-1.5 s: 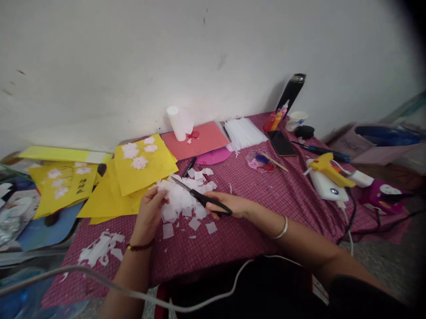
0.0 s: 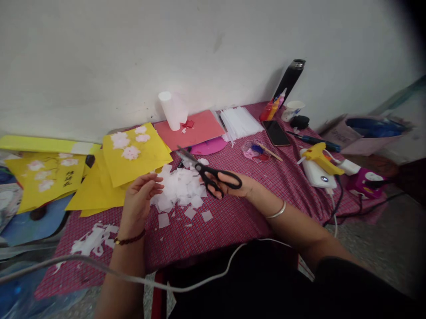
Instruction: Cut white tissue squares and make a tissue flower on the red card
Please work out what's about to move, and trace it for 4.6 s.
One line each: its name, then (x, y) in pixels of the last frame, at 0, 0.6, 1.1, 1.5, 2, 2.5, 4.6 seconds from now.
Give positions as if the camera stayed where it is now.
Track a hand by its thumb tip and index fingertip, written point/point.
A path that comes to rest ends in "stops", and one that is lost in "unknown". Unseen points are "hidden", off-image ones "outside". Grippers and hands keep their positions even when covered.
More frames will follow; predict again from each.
black-handled scissors: (205, 170) (243, 173) (237, 176) (238, 177) (245, 177) (253, 177) (222, 174)
left hand: (158, 182)/(156, 176) (227, 187)/(232, 185) (225, 149)/(219, 149) (148, 203)/(141, 203) (129, 231)/(130, 226) (137, 249)/(137, 242) (180, 196)/(181, 192)
right hand: (216, 176)/(205, 182) (251, 188)/(251, 173) (250, 191)/(249, 175) (252, 192)/(249, 177) (252, 191)/(250, 177) (257, 188)/(258, 178) (320, 156)/(325, 148)

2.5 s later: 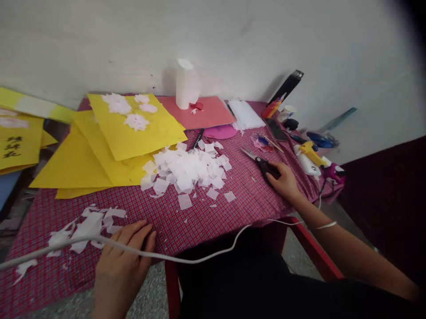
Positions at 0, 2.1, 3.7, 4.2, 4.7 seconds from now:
black-handled scissors: (261, 164) (234, 160) (227, 159) stops
yellow hot glue gun: (309, 152) (317, 148) (310, 149) stops
left hand: (154, 235)/(153, 228) (201, 176)/(197, 173) (223, 119)/(215, 112) (219, 118)/(220, 120) (215, 117)/(210, 121)
right hand: (267, 173)/(267, 164) (313, 150)/(317, 144) (242, 168)/(235, 164) (242, 169)/(236, 165) (246, 159)/(240, 156)

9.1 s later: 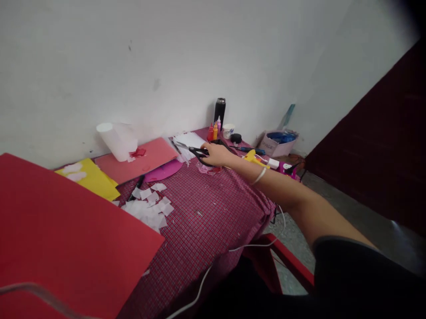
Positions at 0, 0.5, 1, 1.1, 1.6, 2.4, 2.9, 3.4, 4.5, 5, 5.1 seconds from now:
black-handled scissors: (196, 152) (182, 144) stops
large red card: hidden hidden (195, 237) (220, 228) (235, 218) (224, 222) (218, 224) (220, 223) (217, 222) (197, 219) (200, 219)
pile of white tissue squares: (146, 211) (146, 211) (146, 211) (146, 211) (108, 236) (107, 238) (117, 239) (125, 238) (106, 238) (104, 236) (103, 236)
right hand: (200, 158)/(201, 149) (186, 147)/(189, 142) (210, 187)/(201, 188) (224, 195)/(218, 193) (236, 189)/(230, 187) (226, 194)/(225, 193) (222, 193)/(216, 188) (224, 192)/(219, 188) (223, 194)/(217, 188) (204, 192)/(198, 187) (207, 191)/(200, 186)

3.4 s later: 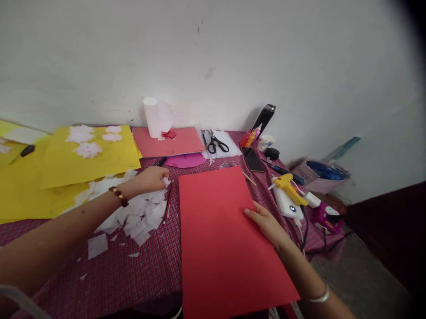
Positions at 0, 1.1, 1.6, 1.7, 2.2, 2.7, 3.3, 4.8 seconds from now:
large red card: (228, 244) (224, 242) (203, 227) (206, 227) (209, 225) (199, 214) stops
red and black pencil: (168, 202) (168, 202) (168, 202) (168, 202) (182, 205) (191, 240) (195, 266) (181, 244)
pile of white tissue squares: (130, 209) (114, 204) (113, 201) (112, 201) (124, 195) stops
left hand: (161, 182)/(163, 183) (143, 202)/(147, 205) (141, 210)/(146, 202) (152, 208)/(159, 204) (170, 203)/(171, 210) (175, 229)/(184, 226) (197, 271)/(205, 269) (193, 246)/(203, 236)
right hand: (242, 209)/(236, 201) (239, 210)/(235, 200) (219, 199)/(214, 191) (222, 199)/(217, 190) (237, 201)/(229, 193) (232, 193)/(225, 186) (286, 191)/(290, 185) unknown

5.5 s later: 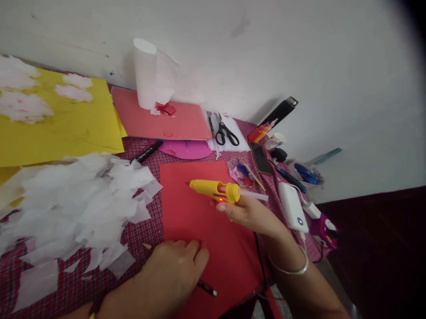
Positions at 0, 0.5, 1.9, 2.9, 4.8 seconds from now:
right hand: (216, 206)/(205, 198) (212, 198)/(207, 193) (211, 201)/(202, 193) (214, 208)/(211, 211) (220, 199)/(218, 204)

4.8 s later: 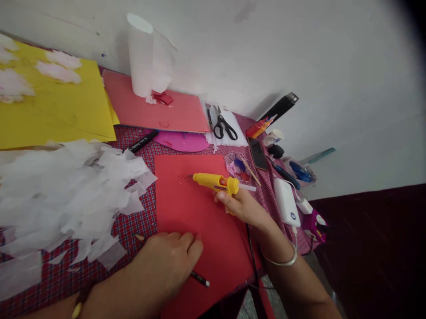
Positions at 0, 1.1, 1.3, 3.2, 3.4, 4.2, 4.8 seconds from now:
yellow hot glue gun: (218, 183) (218, 183) (218, 183) (207, 186) (207, 184) (212, 180) (210, 181)
left hand: (185, 253)/(198, 242) (183, 254)/(197, 244) (185, 253)/(198, 242) (182, 253)/(193, 252) (182, 253)/(194, 249) (184, 252)/(195, 246) (182, 250)/(196, 242)
right hand: (217, 193)/(214, 198) (216, 193)/(208, 193) (215, 193)/(207, 188) (203, 196)/(204, 201) (204, 195)/(207, 200) (211, 187)/(209, 193) (208, 190)/(206, 194)

